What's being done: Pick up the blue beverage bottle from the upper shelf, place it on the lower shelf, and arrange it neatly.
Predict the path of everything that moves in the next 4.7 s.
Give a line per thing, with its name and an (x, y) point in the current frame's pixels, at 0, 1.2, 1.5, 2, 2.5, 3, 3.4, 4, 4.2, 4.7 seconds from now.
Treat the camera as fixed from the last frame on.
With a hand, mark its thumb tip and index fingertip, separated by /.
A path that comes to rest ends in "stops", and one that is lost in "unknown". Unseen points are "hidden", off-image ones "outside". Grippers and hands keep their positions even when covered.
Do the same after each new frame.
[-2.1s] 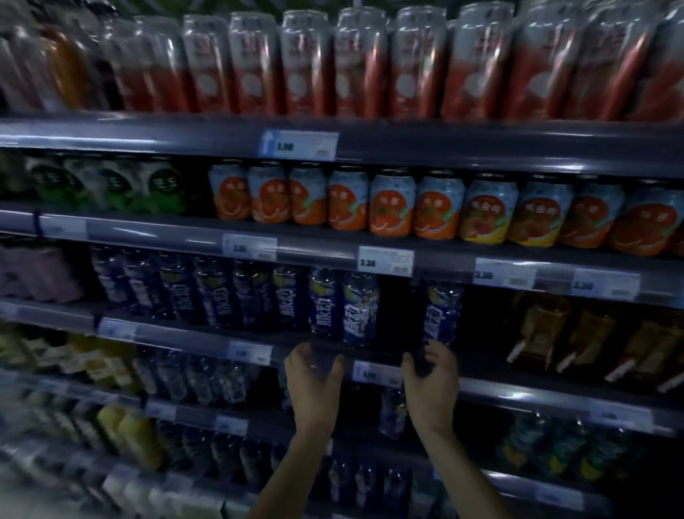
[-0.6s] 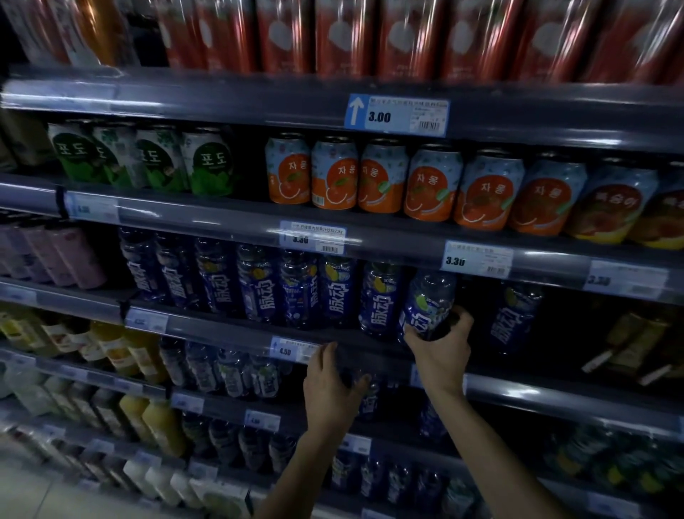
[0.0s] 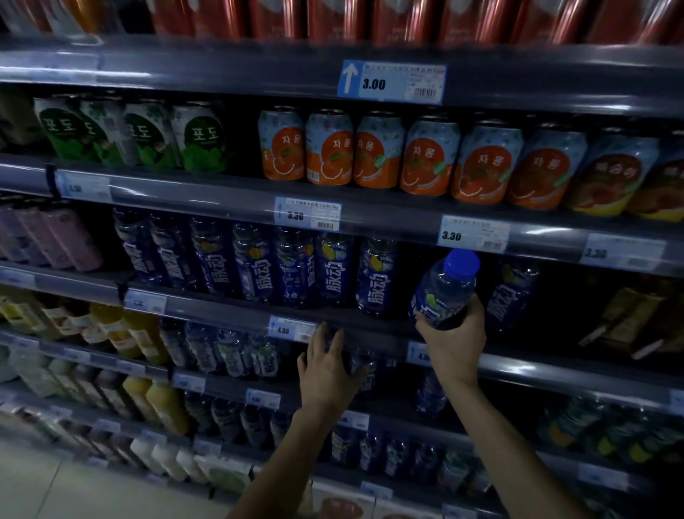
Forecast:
blue drink bottle with green lime label: (444, 289) (439, 370) (415, 402) (396, 421) (399, 380) (395, 373) stops
left hand: (364, 360)/(341, 326) (362, 379)/(331, 348) (352, 409)/(321, 374) (354, 435)/(334, 403) (364, 431)/(351, 399) (366, 434)/(352, 401) (372, 440)/(359, 409) (362, 423)/(349, 401) (356, 397)/(342, 381) (363, 384)/(349, 370)
right hand: (416, 314)/(452, 290) (405, 392)/(443, 361) (386, 424)/(419, 392) (376, 440)/(401, 414) (381, 394)/(403, 376) (384, 389)/(408, 372) (380, 392)/(406, 384) stops

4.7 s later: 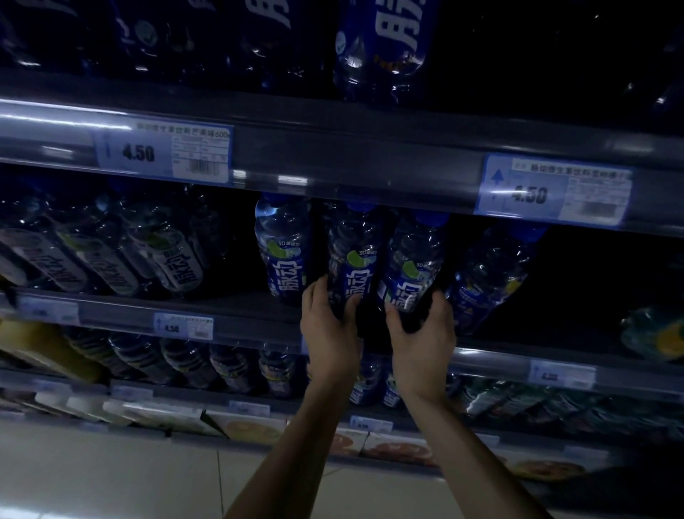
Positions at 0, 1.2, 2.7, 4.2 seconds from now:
blue drink bottle with green lime label: (413, 264) (470, 256) stops
blue drink bottle with yellow fruit label: (494, 276) (491, 279) (520, 330) outside
left hand: (353, 291)/(328, 270) (418, 380)/(398, 334) (427, 340)/(396, 302) (427, 197)/(395, 115)
right hand: (389, 302)/(426, 287) (455, 306)/(512, 284) (464, 372)/(505, 329) (563, 9)/outside

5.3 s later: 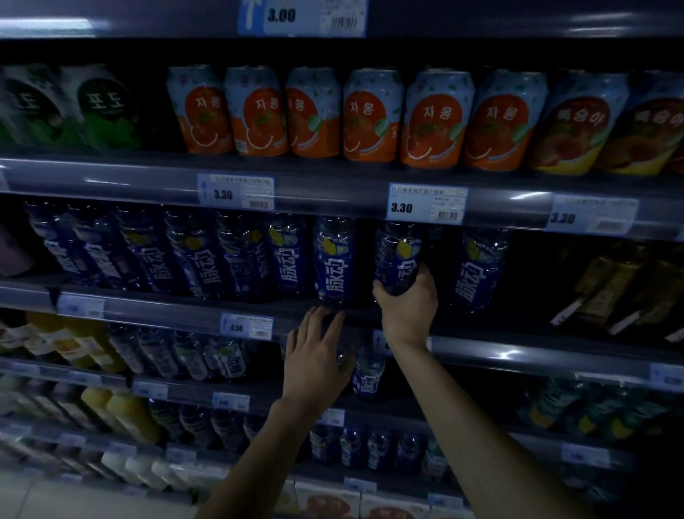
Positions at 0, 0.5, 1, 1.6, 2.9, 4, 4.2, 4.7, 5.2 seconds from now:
blue drink bottle with yellow fruit label: (398, 260) (398, 262) (398, 262) (414, 264) (430, 269) stops
blue drink bottle with yellow fruit label: (335, 260) (335, 260) (335, 260) (335, 260) (335, 260) (355, 265) (365, 266) (377, 265) (381, 266)
blue drink bottle with yellow fruit label: (289, 256) (289, 256) (289, 256) (289, 256) (289, 256) (294, 258) (301, 260) (332, 261) (336, 263)
left hand: (352, 345)/(340, 310) (359, 320)/(355, 296) (404, 286)/(369, 262) (419, 284)/(391, 264) (302, 282)/(280, 268) (312, 273)/(275, 265) (316, 273)/(281, 265) (349, 274)/(310, 262) (354, 278)/(320, 261)
right hand: (375, 279)/(404, 264) (394, 279)/(429, 268) (465, 283)/(505, 270) (464, 284)/(487, 264) (354, 293)/(377, 274) (339, 280)/(374, 264) (350, 282)/(383, 267) (361, 281)/(390, 269) (370, 281)/(396, 272)

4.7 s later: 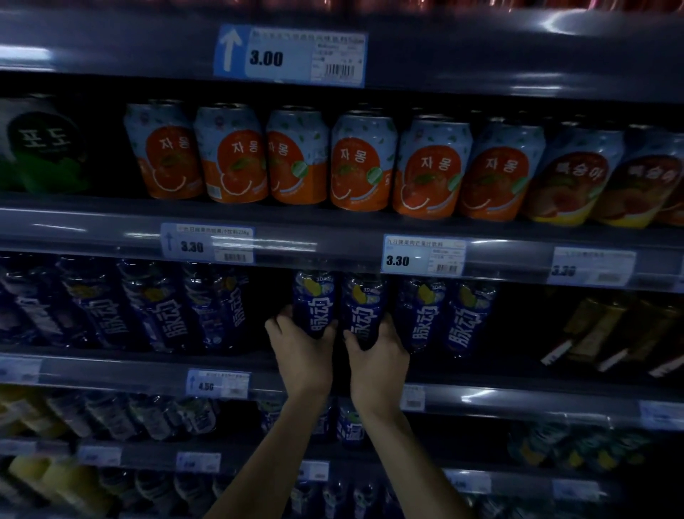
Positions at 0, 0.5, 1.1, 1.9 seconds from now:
left hand: (334, 319)/(291, 306) (340, 323)/(301, 305) (339, 323)/(298, 305) (351, 335)/(311, 312)
right hand: (347, 328)/(378, 312) (357, 327)/(384, 316) (357, 326)/(384, 316) (396, 350)/(416, 322)

